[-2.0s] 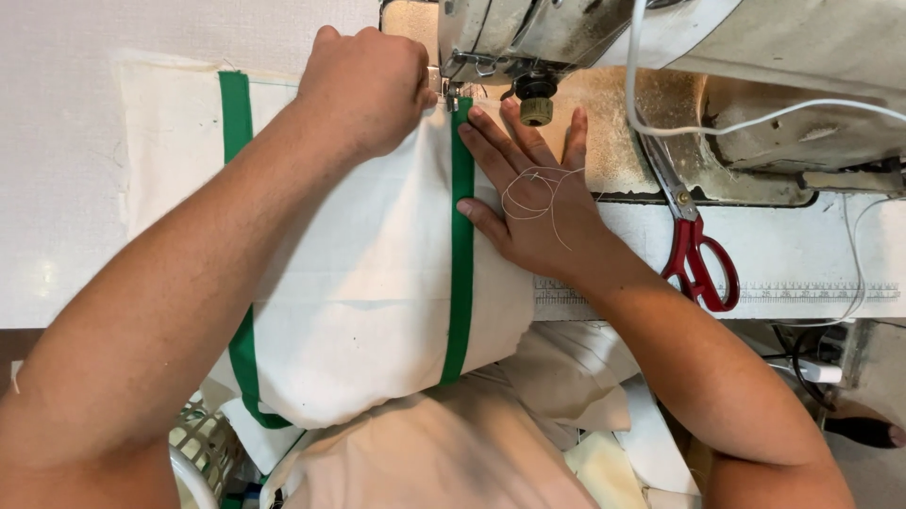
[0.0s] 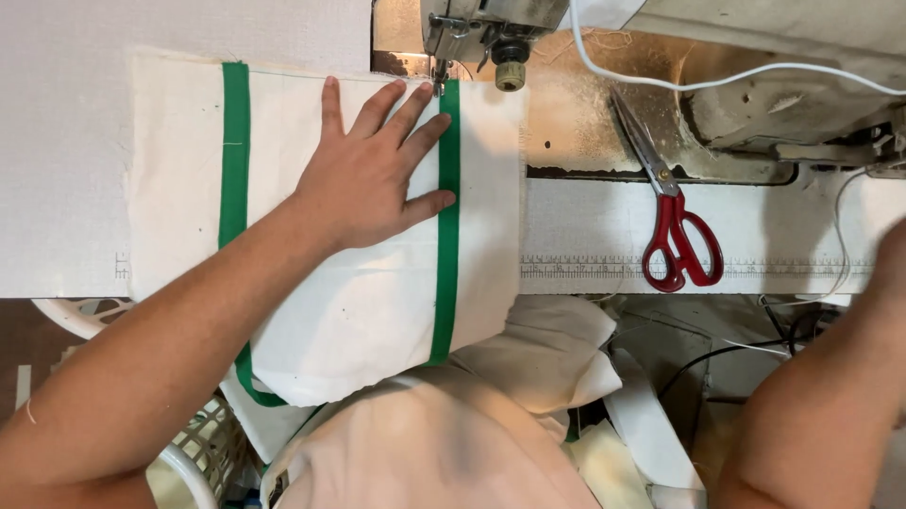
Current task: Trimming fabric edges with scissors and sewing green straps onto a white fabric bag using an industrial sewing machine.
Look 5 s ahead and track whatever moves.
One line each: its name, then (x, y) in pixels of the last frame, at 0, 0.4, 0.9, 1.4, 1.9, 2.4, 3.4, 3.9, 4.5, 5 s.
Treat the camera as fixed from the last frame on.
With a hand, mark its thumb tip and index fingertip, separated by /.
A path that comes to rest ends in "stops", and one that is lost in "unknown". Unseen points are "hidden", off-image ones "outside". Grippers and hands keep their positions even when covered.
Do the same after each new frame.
left hand: (453, 197)/(444, 117) (454, 194)/(448, 116) (453, 199)/(450, 119) (462, 201)/(449, 105) (495, 99)/(451, 64) (406, 225)/(398, 231) (458, 279)/(456, 275) (442, 305)/(446, 279) (487, 358)/(486, 350) (341, 315)/(369, 300)
right hand: (838, 157)/(854, 134) (744, 180)/(806, 141) (771, 166)/(791, 139) (742, 251)/(736, 236) (563, 290)/(553, 275) (476, 141)/(438, 134) unknown

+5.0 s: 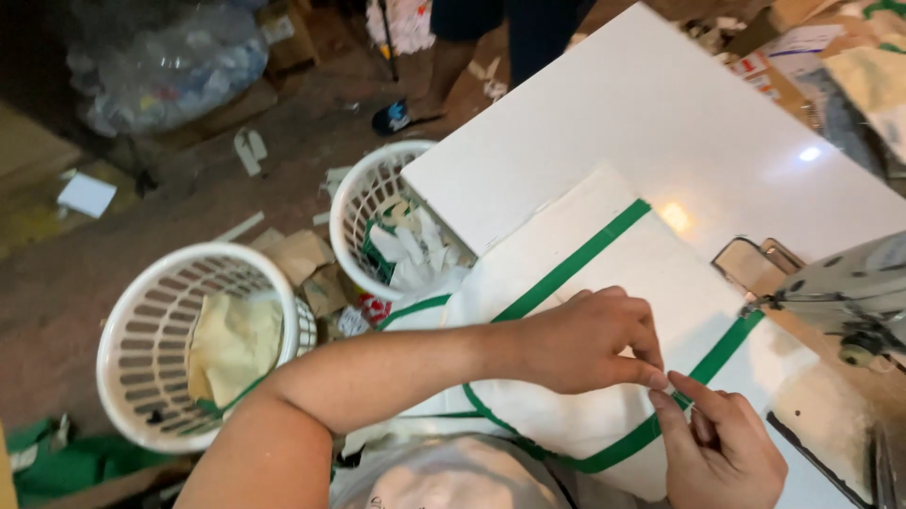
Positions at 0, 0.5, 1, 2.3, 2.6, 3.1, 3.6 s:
left hand: (668, 376)/(660, 383) (695, 368)/(680, 351) (687, 394)/(680, 406) (744, 298)/(746, 296) (754, 300)/(758, 290) (753, 302)/(758, 290) (758, 296)/(744, 296)
right hand: (656, 387)/(672, 374) (694, 379)/(703, 379) (682, 406)/(670, 394) (772, 325)/(760, 325) (767, 320)/(762, 321) (767, 317)/(762, 321) (764, 313)/(764, 316)

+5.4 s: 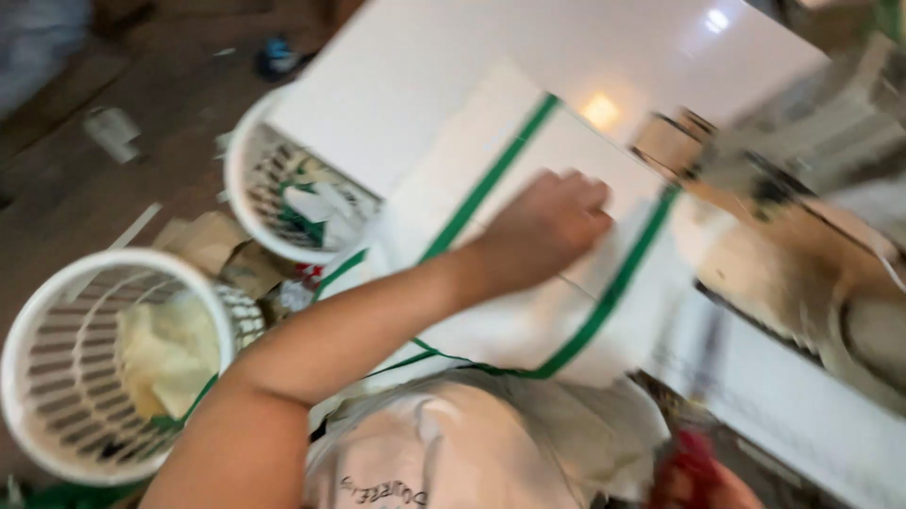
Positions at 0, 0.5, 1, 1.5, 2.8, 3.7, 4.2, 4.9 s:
red-handled scissors: hidden (628, 365) (820, 367) stops
left hand: (600, 228)/(588, 234) (629, 229)/(629, 232) (663, 182)/(662, 181) (668, 187)/(665, 183) (666, 178)/(668, 179) (669, 187)/(673, 183) (651, 172)/(664, 186) (660, 200)/(653, 193)

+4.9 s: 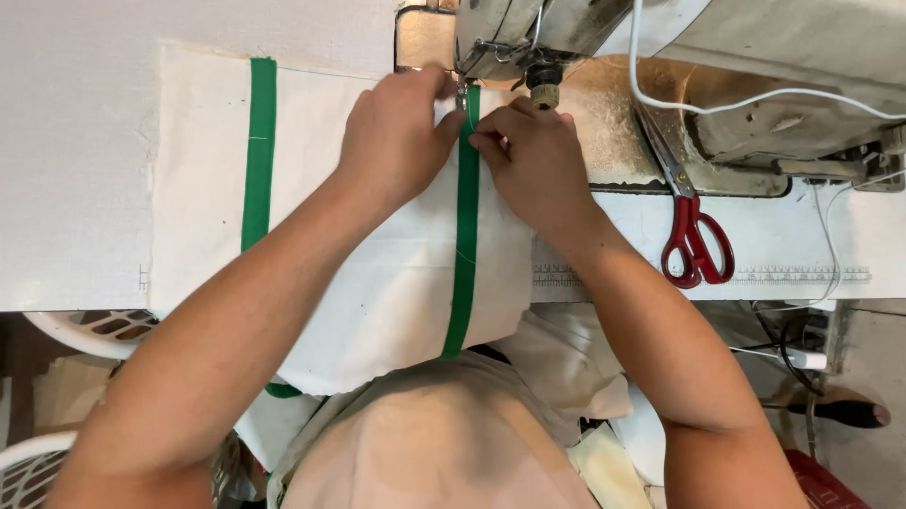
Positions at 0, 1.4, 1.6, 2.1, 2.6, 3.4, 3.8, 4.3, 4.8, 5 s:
left hand: (455, 115)/(446, 109) (456, 147)/(460, 108) (458, 154)/(466, 116) (454, 159)/(460, 112) (462, 187)/(463, 133) (474, 187)/(464, 118) (478, 191)/(467, 115) (476, 203)/(467, 124) (477, 199)/(473, 115) (476, 207)/(472, 121)
right hand: (481, 137)/(479, 144) (495, 153)/(495, 169) (489, 181)/(492, 191) (617, 127)/(609, 142) (475, 161)/(482, 91) (472, 156)/(473, 92) (471, 153)/(474, 90) (777, 168)/(801, 150) (749, 186)/(777, 161) (748, 183)/(752, 163)

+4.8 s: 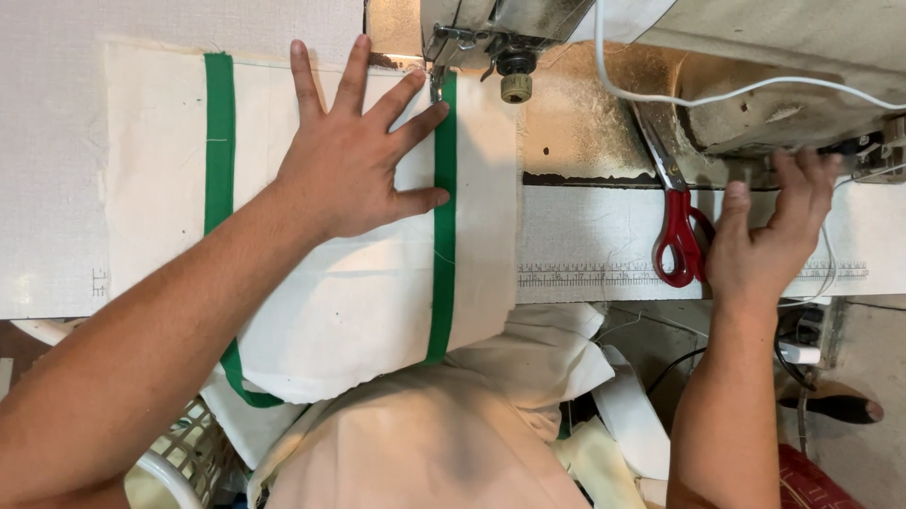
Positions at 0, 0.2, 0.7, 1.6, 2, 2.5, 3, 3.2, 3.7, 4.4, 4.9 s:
white fabric bag with green straps: (320, 223) (322, 222) (315, 237) (314, 248) (315, 247) (314, 251) (313, 251) (311, 242) stops
left hand: (450, 198)/(447, 107) (449, 206)/(445, 113) (444, 204)/(444, 111) (436, 384)/(460, 297) (463, 313)/(455, 244) (446, 268)/(446, 214) (419, 205)/(424, 149) (420, 237)/(423, 218) (424, 263)/(425, 227) (425, 264)/(421, 230) (410, 276)/(411, 234)
right hand: (740, 182)/(771, 155) (740, 178)/(745, 156) (545, 351)/(522, 328) (518, 337)/(493, 297) (523, 264)/(520, 224) (488, 275)/(496, 225) (491, 273)/(495, 223) (490, 275)/(501, 222) (446, 309)/(455, 265) (437, 282)/(448, 221) (426, 293)/(437, 225)

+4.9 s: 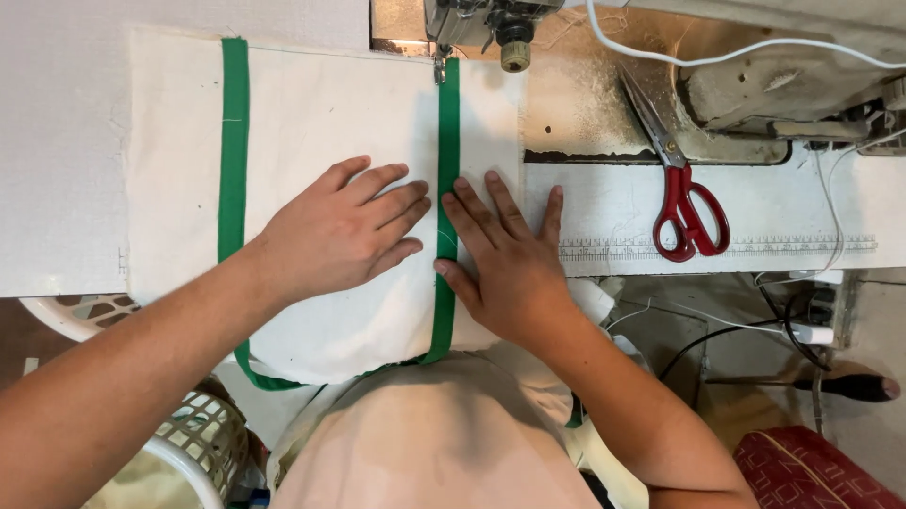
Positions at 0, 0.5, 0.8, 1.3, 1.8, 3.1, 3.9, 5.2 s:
white fabric bag with green straps: (328, 209) (327, 208) (328, 204) (331, 193) (333, 174) (327, 160) (328, 150) (334, 112)
left hand: (422, 246)/(423, 207) (420, 248)/(424, 202) (419, 248)/(425, 203) (422, 233)/(428, 189) (426, 205)/(433, 154) (410, 153)/(425, 122) (417, 167)/(431, 116) (419, 118)/(436, 71)
right hand: (438, 265)/(447, 198) (433, 270)/(448, 196) (434, 269)/(449, 197) (439, 255)/(450, 182) (440, 230)/(452, 156) (488, 222)/(489, 194) (449, 192)/(458, 120) (731, 150)/(773, 119)

